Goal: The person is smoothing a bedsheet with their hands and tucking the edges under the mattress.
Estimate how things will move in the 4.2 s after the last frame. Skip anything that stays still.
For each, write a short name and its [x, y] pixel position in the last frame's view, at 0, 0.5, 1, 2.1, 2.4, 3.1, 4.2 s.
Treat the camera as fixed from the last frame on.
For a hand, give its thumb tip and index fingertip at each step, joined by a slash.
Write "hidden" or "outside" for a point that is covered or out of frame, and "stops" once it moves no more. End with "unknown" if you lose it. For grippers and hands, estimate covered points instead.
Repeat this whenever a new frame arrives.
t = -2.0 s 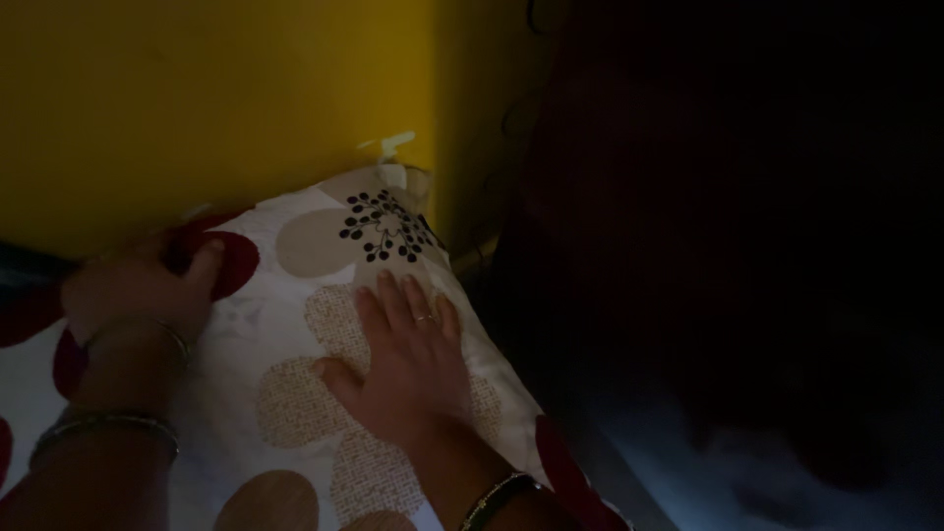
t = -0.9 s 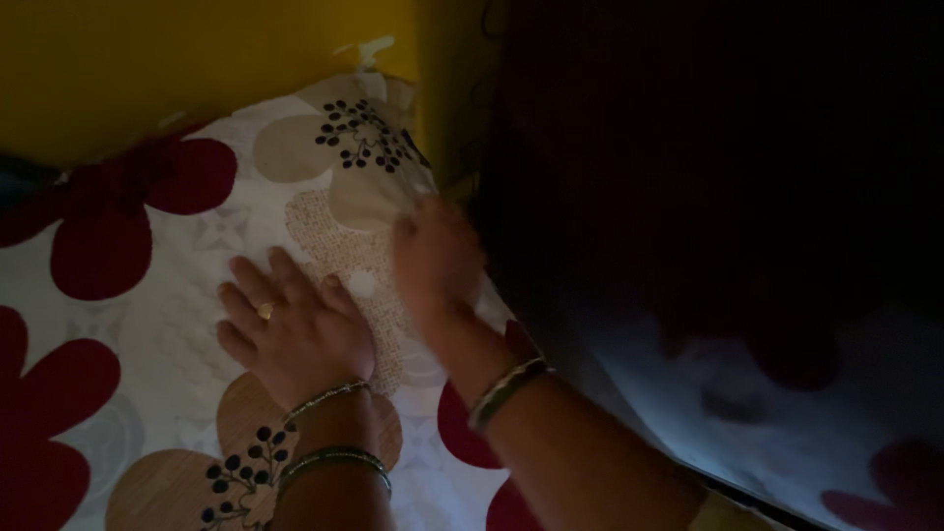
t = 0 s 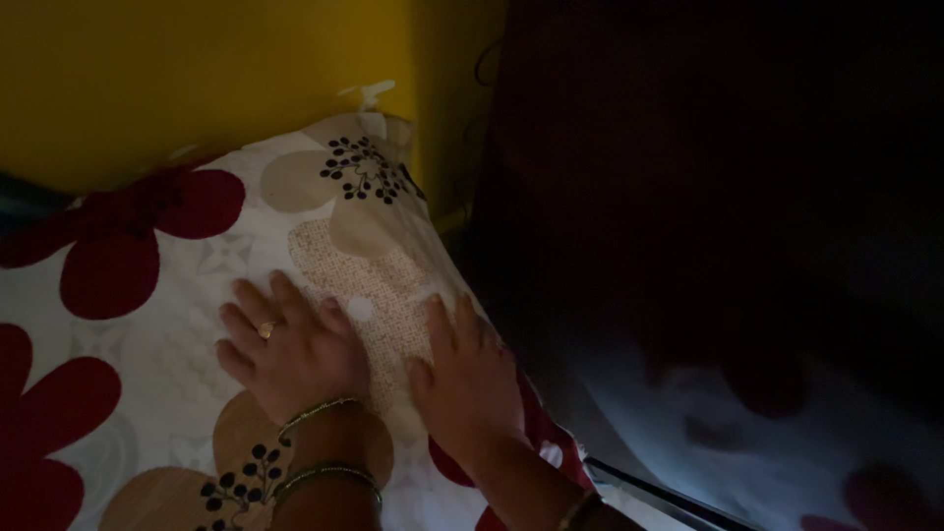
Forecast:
white floral bedsheet: [207, 361] [208, 374] [206, 447] [344, 520] outside outside outside
left hand: [323, 301]/[270, 278] [327, 307]/[273, 280] [415, 431]/[377, 393] [452, 423]/[407, 387] [523, 481]/[471, 435] outside outside
right hand: [413, 363]/[442, 300] [411, 363]/[441, 303] [410, 353]/[430, 298] [505, 358]/[507, 348] [554, 425]/[553, 425] [554, 458]/[556, 458] outside

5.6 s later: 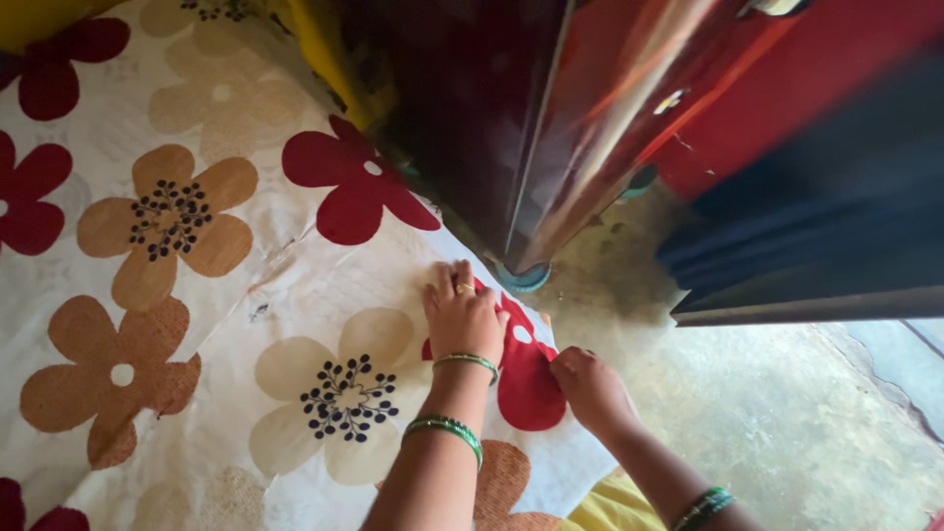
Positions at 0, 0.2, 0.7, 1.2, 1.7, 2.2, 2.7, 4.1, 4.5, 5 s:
white floral bedsheet: [221, 302] [227, 310] [248, 366] [282, 459] [363, 428] [382, 441] [393, 430] outside outside outside
left hand: [504, 313]/[487, 297] [507, 312]/[496, 302] [554, 356]/[533, 334] [599, 417]/[578, 387] [542, 409]/[509, 371] [647, 530]/[589, 464] outside/[592, 495] outside outside outside
right hand: [557, 365]/[557, 364] [564, 368]/[563, 368] [586, 414]/[580, 413] [617, 420]/[623, 420] [526, 385]/[528, 340] [534, 416]/[522, 364] [573, 407]/[582, 378] outside/[648, 510] outside/[535, 527] outside

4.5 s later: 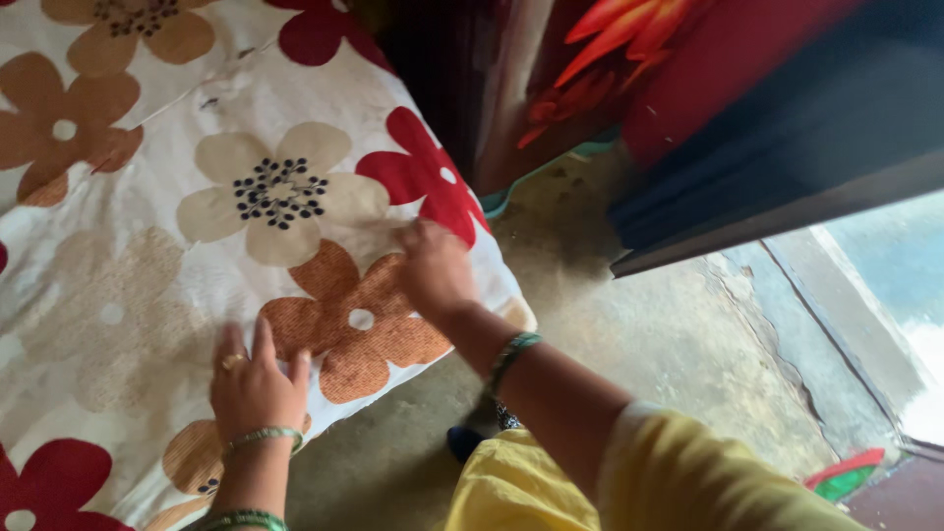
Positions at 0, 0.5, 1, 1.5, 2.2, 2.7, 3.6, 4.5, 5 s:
white floral bedsheet: [199, 236] [124, 232] [129, 218] [106, 217] outside outside outside outside outside
left hand: [306, 353]/[261, 320] [242, 361]/[194, 345] [170, 439]/[189, 445] [176, 407]/[117, 436] [30, 508]/outside outside outside outside outside
right hand: [411, 265]/[401, 242] [258, 356]/[228, 303] [264, 374]/[264, 356] [221, 353]/[216, 327] [94, 436]/[50, 377] outside/[27, 528] outside [82, 208]/[126, 139] outside

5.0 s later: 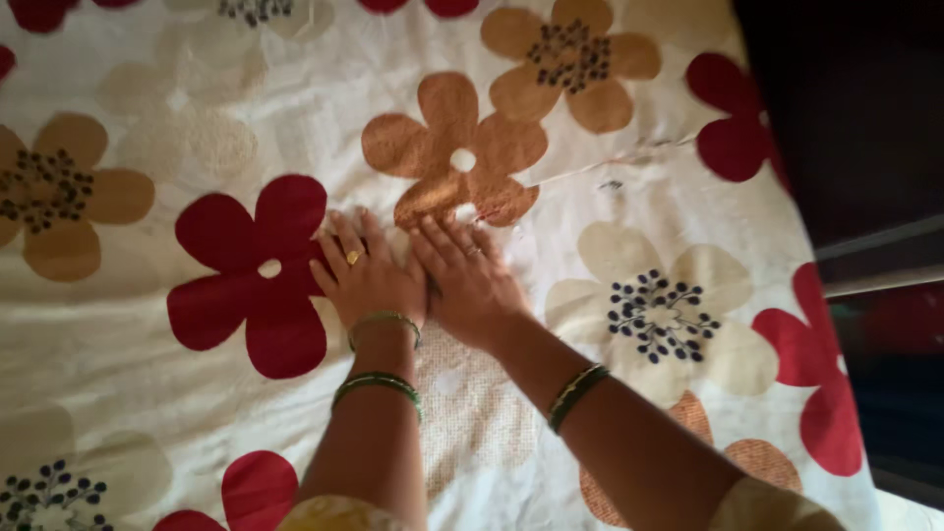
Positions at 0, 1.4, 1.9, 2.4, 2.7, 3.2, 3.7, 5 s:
white floral bedsheet: [413, 251] [410, 166] [420, 230] [400, 276] [429, 245] [459, 220] [460, 228] [391, 177]
left hand: [411, 241]/[359, 208] [417, 214]/[356, 183] [421, 224]/[354, 188] [561, 286]/[539, 227] [564, 278]/[549, 219] [575, 277]/[554, 211] [575, 276]/[555, 211] [567, 168]/[552, 107]
right hand: [424, 276]/[414, 227] [588, 95]/[635, 57] [501, 283]/[532, 218] [634, 309]/[681, 287] [602, 319]/[634, 269] [776, 341]/[844, 327] [746, 443]/[819, 417] [578, 159]/[610, 120]

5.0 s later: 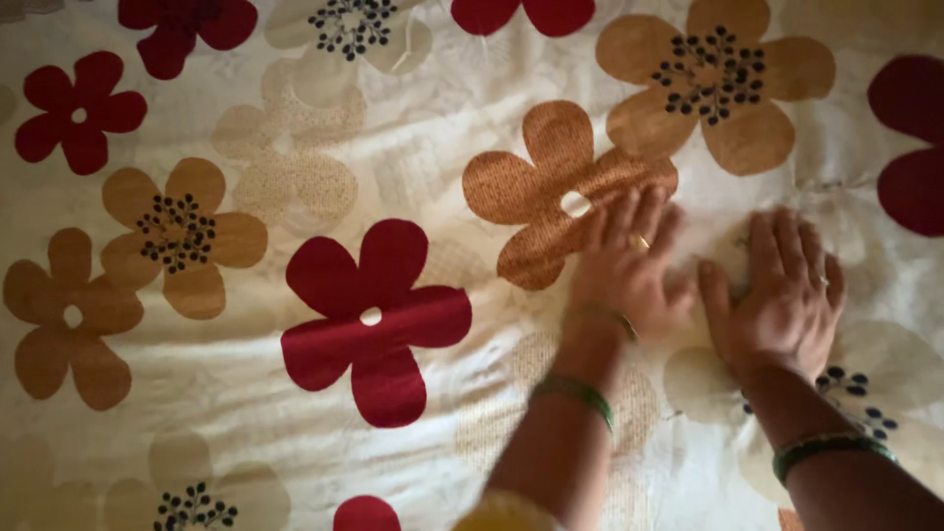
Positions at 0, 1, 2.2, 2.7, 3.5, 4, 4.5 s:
white floral bedsheet: [472, 265] [484, 209] [462, 150] [457, 137] [453, 163] [456, 179] [441, 189]
left hand: [689, 273]/[676, 195] [584, 158]/[558, 87] [570, 139]/[541, 64] [574, 140]/[544, 70] [565, 143]/[537, 69] [562, 146]/[534, 76] [559, 145]/[538, 86]
right hand: [706, 261]/[760, 210] [671, 207]/[729, 169] [626, 56]/[651, 6] [530, 62]/outside [577, 127]/[603, 65] [643, 102]/[703, 49] [545, 145]/[582, 102]

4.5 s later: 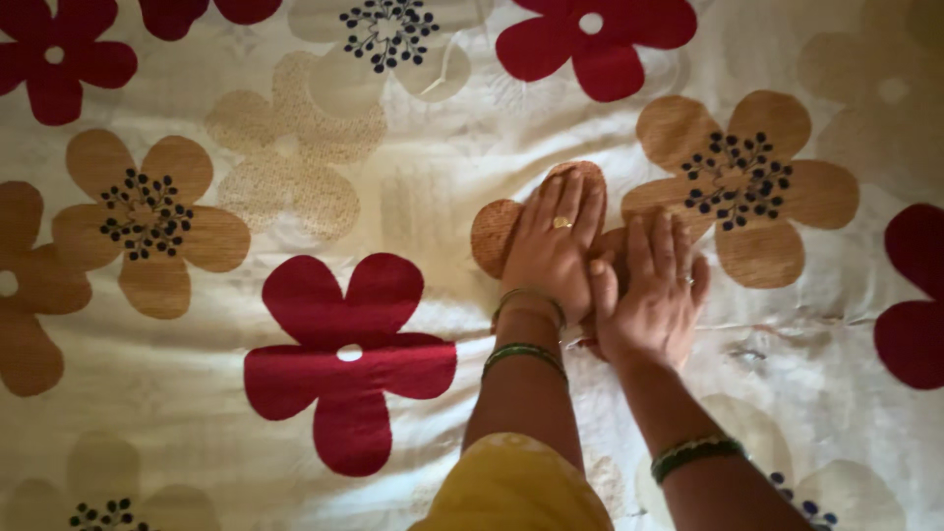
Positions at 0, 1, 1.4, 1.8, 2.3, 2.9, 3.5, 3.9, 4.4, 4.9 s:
white floral bedsheet: [472, 265] [451, 202] [487, 168] [505, 161] [515, 203] [533, 304] [578, 319] [591, 299] [574, 307] [535, 371]
left hand: [605, 248]/[597, 182] [589, 144]/[583, 63] [509, 17]/outside [582, 160]/[566, 74] [596, 199]/[584, 120] [622, 266]/[593, 210] [639, 313]/[600, 255] [635, 310]/[602, 254] [639, 305]/[600, 250] [621, 330]/[586, 273]
right hand: [597, 255]/[640, 213] [594, 244]/[636, 194] [603, 233]/[647, 181] [609, 233]/[656, 180] [605, 248]/[656, 194] [640, 262]/[666, 219] [843, 350]/[926, 325] [652, 307]/[703, 248] [758, 239]/[829, 196] [645, 386]/[681, 338]

